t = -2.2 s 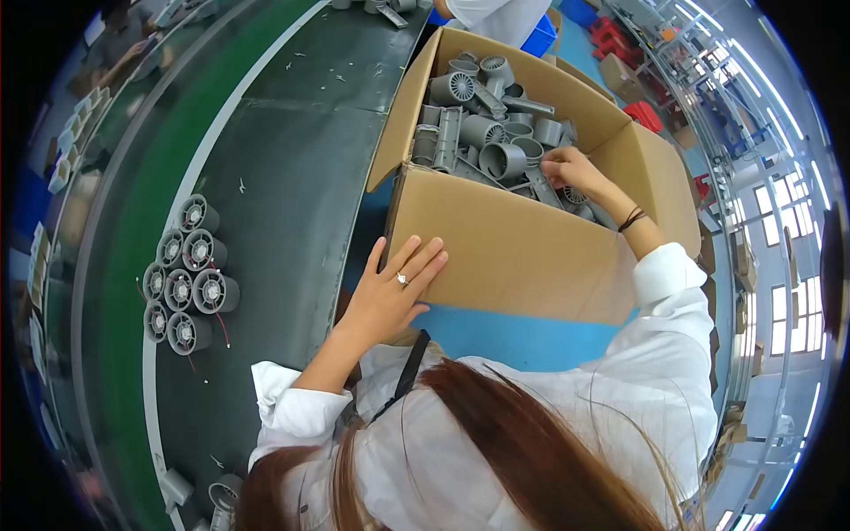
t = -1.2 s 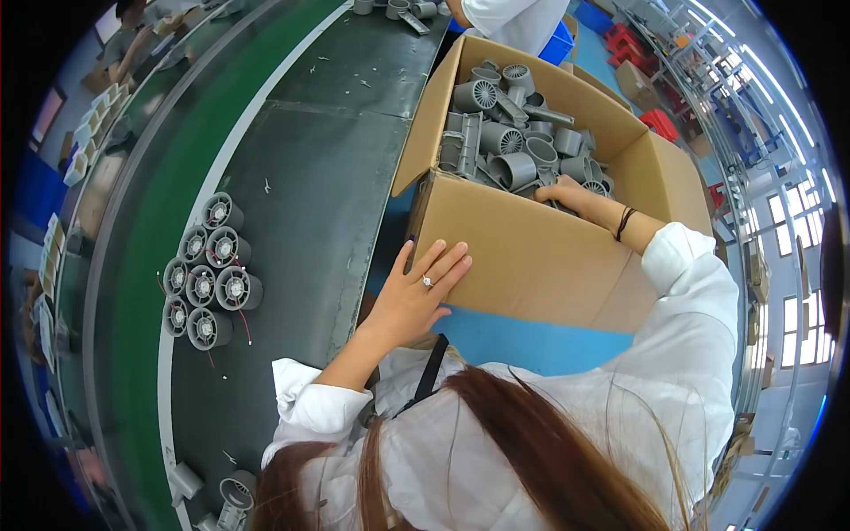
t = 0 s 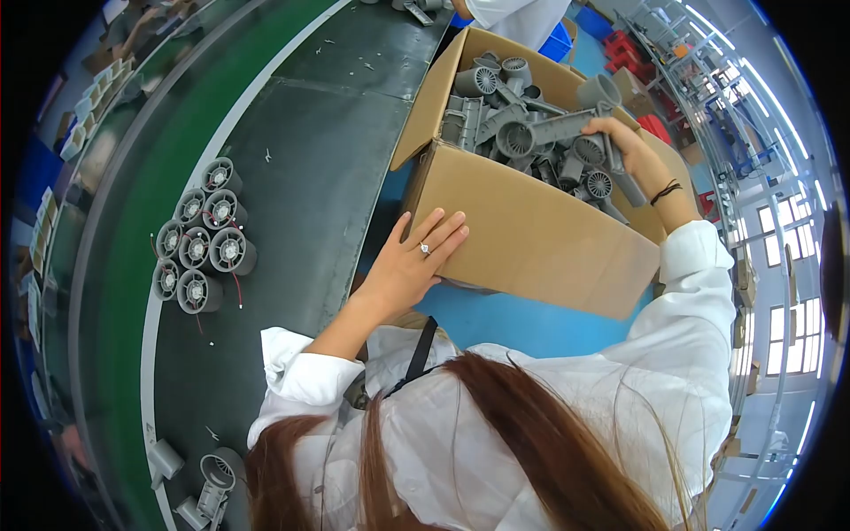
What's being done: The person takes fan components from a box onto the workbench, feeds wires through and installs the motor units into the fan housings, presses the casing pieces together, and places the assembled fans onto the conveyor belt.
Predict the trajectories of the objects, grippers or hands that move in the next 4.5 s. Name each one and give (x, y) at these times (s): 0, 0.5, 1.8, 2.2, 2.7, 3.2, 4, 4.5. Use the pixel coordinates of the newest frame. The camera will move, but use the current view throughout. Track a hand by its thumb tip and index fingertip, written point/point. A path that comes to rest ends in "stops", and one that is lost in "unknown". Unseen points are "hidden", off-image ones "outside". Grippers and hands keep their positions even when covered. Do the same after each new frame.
gray fan housing with handle: (607, 117) outside (166, 473) (171, 444) (174, 412) (219, 388) (176, 392) (181, 413)
gray fan housing with handle: (542, 133) (382, 57) outside outside (213, 522) stops
gray fan housing with handle: hidden outside (205, 504) (208, 489) (196, 468) stops
left hand: (435, 282)/(466, 231) (438, 286)/(467, 231) (231, 489)/(196, 510) (233, 482)/(196, 515) (252, 475)/(208, 507) (193, 484)/(151, 477) (164, 494)/(138, 484) (209, 431)/(218, 419)
right hand: (586, 127)/(582, 130) (499, 30)/(478, 22) (187, 493)/(197, 483) (193, 470)/(185, 457) (198, 440)/(182, 435) (236, 413)/(201, 394) (187, 432)/(178, 418) (188, 364)/(188, 378)

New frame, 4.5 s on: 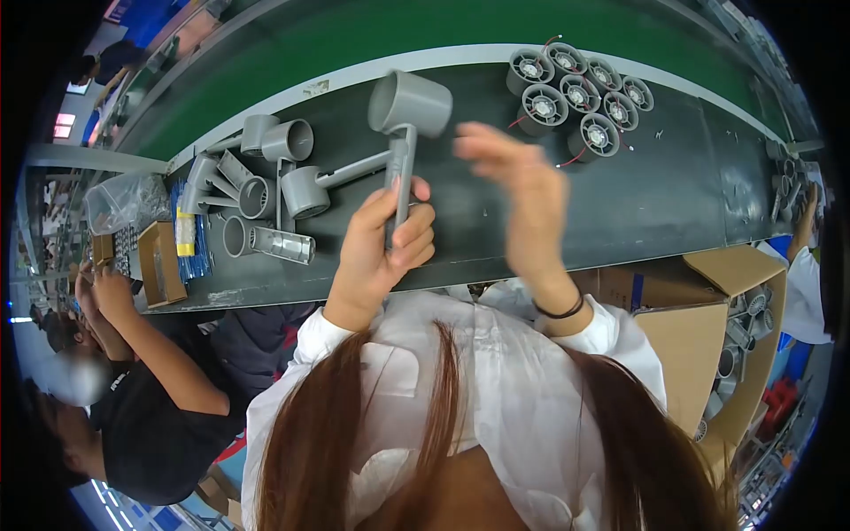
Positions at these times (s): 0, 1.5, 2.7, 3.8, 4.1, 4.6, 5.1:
gray fan housing with handle: (404, 139) (465, 216) (471, 212) stops
round gray motor unit with red wire: (595, 137) (583, 202) (514, 190) (493, 194) (492, 197) (490, 208) (491, 199)
left hand: (396, 182)/(426, 194) (434, 225)/(444, 204) (469, 228)/(468, 203) (465, 216)/(462, 199) (459, 219)/(459, 202) (458, 222)/(458, 209) (456, 223)/(455, 210)
right hand: (508, 149)/(469, 144) (558, 213)/(589, 172) (509, 210)/(495, 208) (485, 227)/(492, 161) (474, 223)/(492, 162) (462, 242)/(502, 180) (464, 242)/(505, 175)

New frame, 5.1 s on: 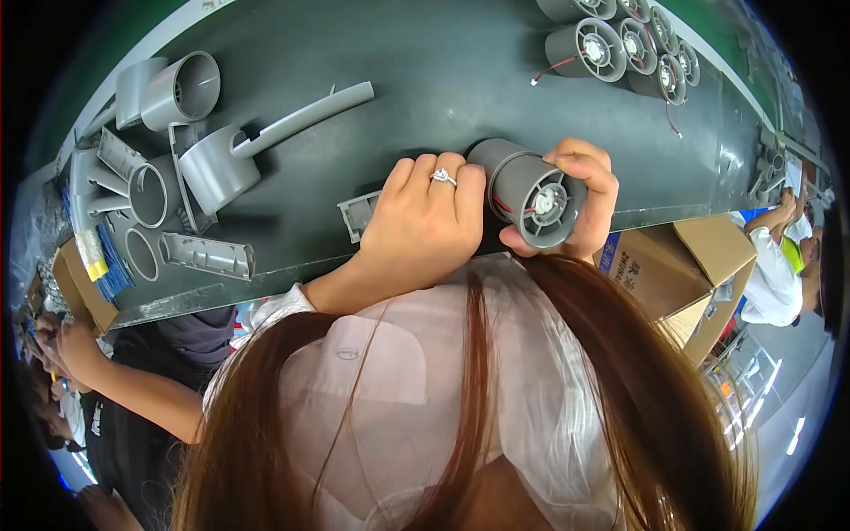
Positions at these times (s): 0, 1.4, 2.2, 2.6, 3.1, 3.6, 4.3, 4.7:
gray fan housing with handle: (481, 177) (451, 201) (477, 178) (484, 171) (476, 172) (481, 221) (492, 231) (486, 225)
round gray motor unit with red wire: (539, 199) (483, 237) (518, 199) (535, 188) (534, 183) (542, 294) (567, 291) (552, 283)
right hand: (478, 235)/(557, 157) (474, 210)/(554, 145) (477, 223)/(557, 183) (478, 216)/(555, 172) (471, 210)/(546, 147) (542, 279)/(544, 144) (551, 263)/(546, 146) (529, 272)/(531, 169)

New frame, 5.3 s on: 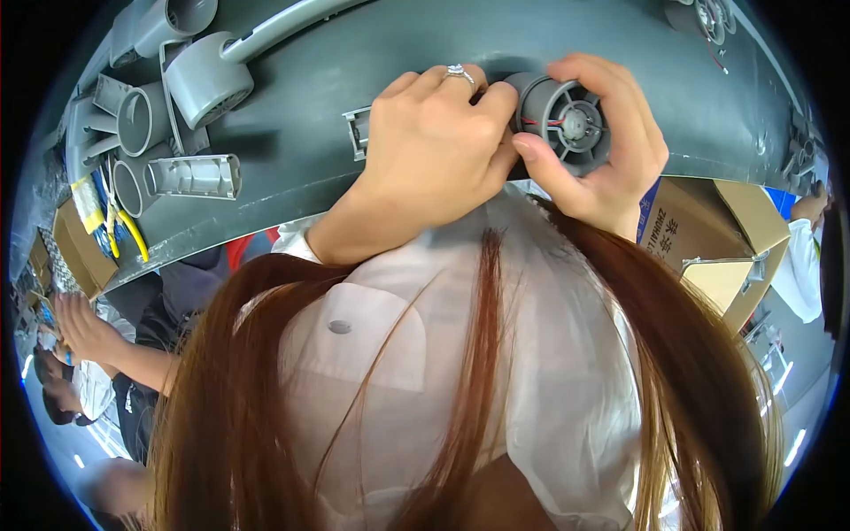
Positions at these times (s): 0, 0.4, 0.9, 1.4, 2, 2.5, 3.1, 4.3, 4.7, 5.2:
gray fan housing with handle: (509, 106) (492, 114) (470, 117) (482, 128) hidden hidden hidden hidden hidden hidden
gray fan housing with handle: (167, 178) (167, 178) (167, 178) (167, 178) (167, 178) (167, 178) (177, 191) (448, 24) (401, 50) (432, 52)
round gray motor unit with red wire: (568, 123) (513, 124) (505, 121) (549, 128) hidden hidden hidden hidden hidden hidden
round gray motor unit with red wire: outside outside outside outside outside outside outside outside outside (627, 53)
left hand: (502, 133)/(493, 111) (480, 133)/(480, 120) (441, 146)/(442, 137) (444, 163)/(432, 157) unknown
right hand: (511, 126)/(559, 70) (506, 134)/(552, 77) (496, 143)/(525, 64) (505, 147)/(541, 67) (565, 90)/(599, 52) (578, 104)/(601, 81) (356, 96)/(309, 34) outside (608, 4)/outside (591, 56)/(651, 42)

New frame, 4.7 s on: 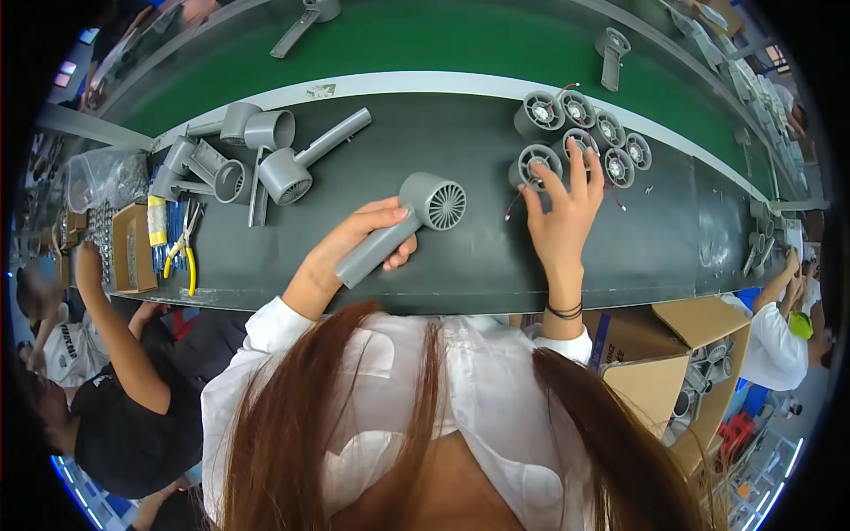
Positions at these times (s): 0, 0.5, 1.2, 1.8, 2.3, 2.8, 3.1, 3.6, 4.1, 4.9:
gray fan housing with handle: (405, 223) (422, 228) (461, 229) (464, 230) (466, 225) (458, 230) (459, 235) (461, 247) (459, 245) (465, 253)
round gray motor unit with red wire: (537, 169) (538, 221) (524, 231) (502, 247) (471, 237) (478, 241) (483, 253) (487, 261) (482, 256) (485, 263)
left hand: (405, 207)/(421, 219) (431, 238)/(447, 205) (452, 246)/(447, 222) (442, 247)/(446, 225) (435, 246)/(440, 228) (432, 239)/(436, 227) (436, 242)/(443, 229) (438, 250)/(445, 236) (435, 249)/(440, 235) (441, 261)/(448, 242)
right hand: (527, 189)/(537, 166) (509, 228)/(545, 210) (491, 228)/(520, 213) (467, 243)/(498, 233) (454, 237)/(473, 236) (443, 253)/(475, 242) (471, 260)/(490, 218) (477, 257)/(494, 229) (459, 253)/(488, 216) (454, 258)/(494, 222)

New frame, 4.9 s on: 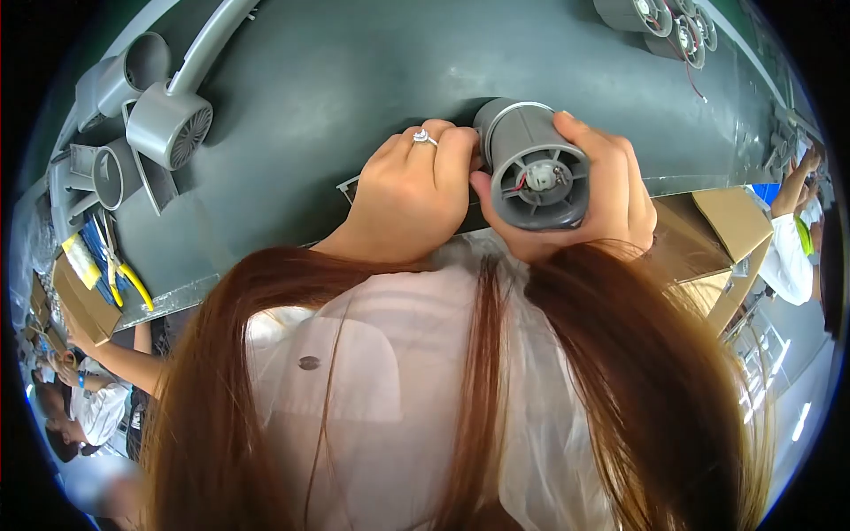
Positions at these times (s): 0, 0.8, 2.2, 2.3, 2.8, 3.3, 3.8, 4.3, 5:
gray fan housing with handle: (481, 135) (436, 143) (460, 232) (462, 232) (462, 231) (462, 231) (466, 221) hidden hidden
gray fan housing with handle: (182, 96) (182, 96) (182, 96) (182, 96) (182, 96) (182, 96) (182, 96) (182, 96) (167, 103)
round gray motor unit with red wire: (538, 173) (485, 140) (516, 209) (518, 208) (516, 206) (514, 205) (514, 196) hidden hidden
left hand: (455, 165)/(466, 138) (451, 157)/(435, 139) (405, 184)/(413, 181) (406, 185)/(414, 182) (401, 196)/(409, 190) (396, 199)/(407, 196) (398, 201)/(406, 200) outside (245, 6)/outside
right hand: (486, 170)/(563, 115) (460, 161)/(504, 43) (452, 183)/(479, 157) (453, 183)/(480, 159) (460, 180)/(523, 117) (457, 184)/(505, 106) (460, 185)/(501, 107) (498, 134)/(562, 70) (526, 146)/(550, 116)

